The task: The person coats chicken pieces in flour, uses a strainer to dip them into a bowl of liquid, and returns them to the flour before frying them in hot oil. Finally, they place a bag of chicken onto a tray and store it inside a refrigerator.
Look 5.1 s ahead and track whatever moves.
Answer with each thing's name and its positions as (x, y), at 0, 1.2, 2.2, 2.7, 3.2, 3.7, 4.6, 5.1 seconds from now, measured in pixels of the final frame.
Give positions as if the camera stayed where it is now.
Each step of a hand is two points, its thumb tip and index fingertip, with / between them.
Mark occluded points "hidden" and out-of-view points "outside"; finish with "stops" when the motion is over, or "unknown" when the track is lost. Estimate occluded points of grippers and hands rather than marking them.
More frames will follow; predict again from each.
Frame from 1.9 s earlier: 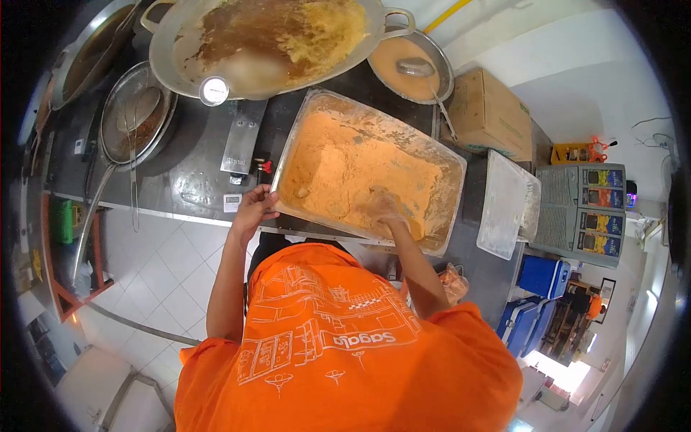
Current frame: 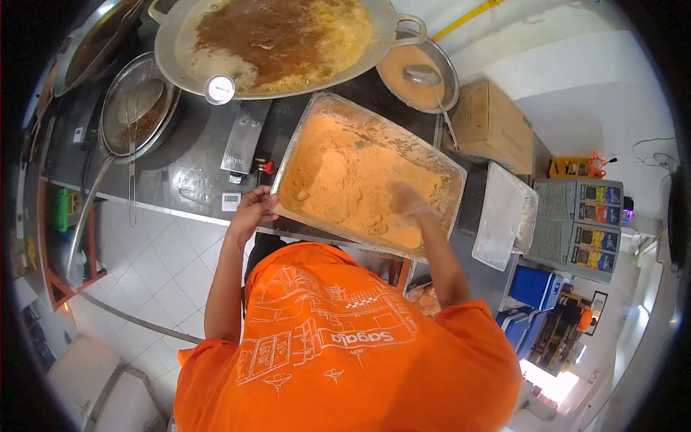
large metal tub of orange flour: (369, 176) (366, 178) (354, 183) (366, 176) (366, 175) (360, 182) (360, 177) (364, 178)
flour-coated chicken piece: (378, 228) hidden (269, 75) hidden hidden hidden hidden hidden
flour-coated chicken piece: (301, 195) (301, 195) (301, 195) (298, 190) (341, 203) (398, 118) (314, 10) hidden
right hand: (394, 197)/(395, 193) (389, 210)/(393, 199) (281, 66)/(282, 56) (304, 201)/(298, 194) (343, 210)/(337, 205) (409, 117)/(410, 106) (354, 194)/(354, 186) (343, 217)/(348, 198)

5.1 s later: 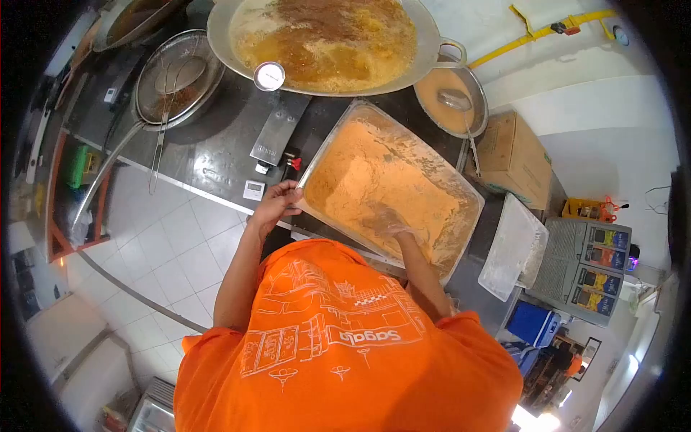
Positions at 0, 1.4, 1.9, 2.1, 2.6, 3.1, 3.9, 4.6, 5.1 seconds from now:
flour-coated chicken piece: hidden hidden hidden (344, 190) (390, 191) (386, 215) (390, 203) (304, 40) hidden
right hand: (361, 224)/(369, 207) (376, 162)/(375, 155) (357, 185)/(361, 182) (341, 187)/(350, 172) (392, 198)/(397, 193) (379, 220)/(382, 210) (400, 208)/(403, 202) (310, 29)/(317, 26) (343, 178)/(345, 170)

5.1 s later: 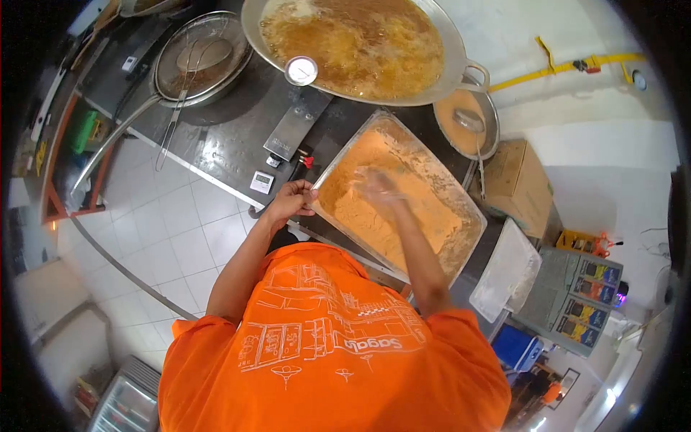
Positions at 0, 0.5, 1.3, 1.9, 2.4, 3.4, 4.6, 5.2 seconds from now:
right hand: (355, 183)/(357, 175) (377, 236)/(376, 219) (372, 212)/(378, 209) (409, 233)/(414, 227) (426, 216)/(426, 219) (360, 201)/(360, 195) (366, 202)/(369, 198) (338, 210)/(339, 209)

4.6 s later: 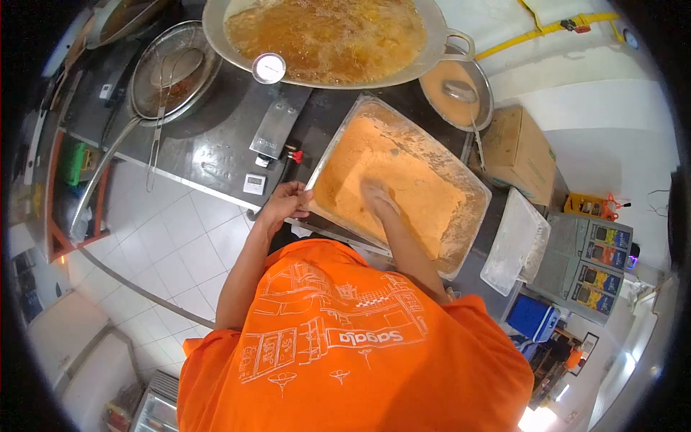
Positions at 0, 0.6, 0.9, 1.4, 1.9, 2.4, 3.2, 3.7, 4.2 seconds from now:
left hand: (313, 192)/(309, 194) (312, 191)/(310, 195) (314, 193)/(311, 196) (330, 221)/(327, 223) (426, 236)/(422, 216) (454, 219)/(455, 216) (446, 220)/(443, 214) (254, 199)/(243, 189) (249, 202)/(244, 189)
right hand: (362, 189)/(366, 184) (334, 202)/(335, 200) (403, 199)/(400, 200) (399, 185)/(400, 191) (449, 206)/(437, 198) (443, 212)/(433, 209) (433, 211)/(425, 208) (436, 212)/(428, 212) (415, 205)/(410, 205)

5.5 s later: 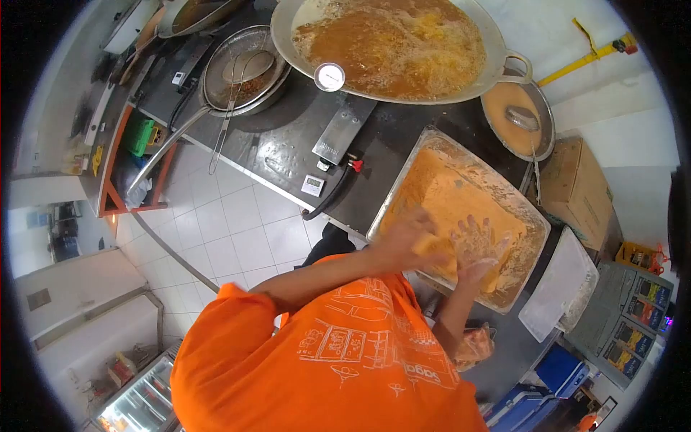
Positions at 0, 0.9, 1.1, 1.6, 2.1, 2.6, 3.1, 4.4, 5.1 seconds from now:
large metal tub of orange flour: (459, 218) (459, 218) (459, 218) (459, 218) (459, 218) (459, 218) (455, 227) (576, 301) (578, 317)
left hand: (439, 255)/(433, 233) (491, 235)/(484, 235) (506, 233)/(498, 233) (490, 248)/(486, 247) (488, 239)/(485, 239) (473, 213)/(469, 197) (399, 183)/(405, 179) (599, 303)/(597, 298) (463, 307)/(459, 305)
right hand: (500, 237)/(481, 217) (489, 249)/(493, 233) (491, 258)/(482, 242) (521, 271)/(506, 248) (516, 300)/(510, 274) (502, 314)/(492, 309) (477, 301)/(477, 300) (574, 343)/(575, 342) (436, 378)/(427, 375)

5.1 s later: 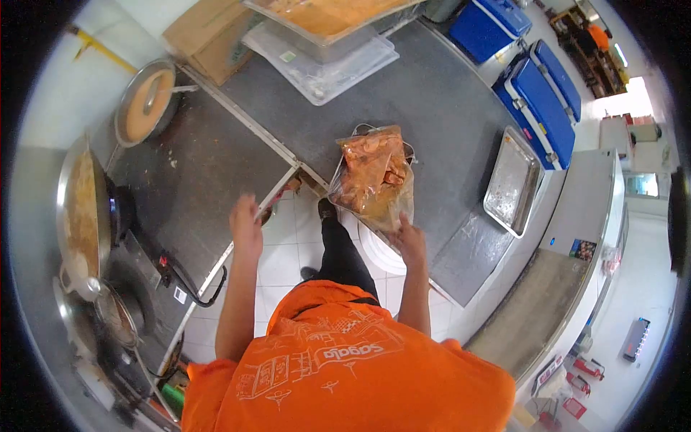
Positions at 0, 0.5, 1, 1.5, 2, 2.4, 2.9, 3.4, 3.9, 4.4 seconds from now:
plastic bag of raw chicken: (374, 176) (374, 169) (372, 169) (375, 155) (385, 162) (381, 182) (396, 186) (358, 210) (286, 386) outside
small steel tray: (371, 181) (371, 181) (371, 181) (372, 178) (395, 196) (399, 189) (404, 191) (369, 209) (289, 397) outside
left hand: (247, 199)/(250, 202) (239, 351)/(245, 348) (244, 284)/(251, 280) (344, 179)/(334, 176) (363, 200)/(367, 206) (358, 165)/(347, 158) (388, 184)/(368, 163) (325, 204)/(315, 201) (293, 428)/(294, 411) outside
right hand: (401, 219)/(396, 228) (420, 173)/(414, 173) (360, 184)/(365, 159) (370, 176)/(364, 158) (412, 172)/(408, 163) (413, 192)/(425, 195) (416, 225)/(419, 223) (405, 234)/(399, 218) (301, 379)/(279, 374) outside

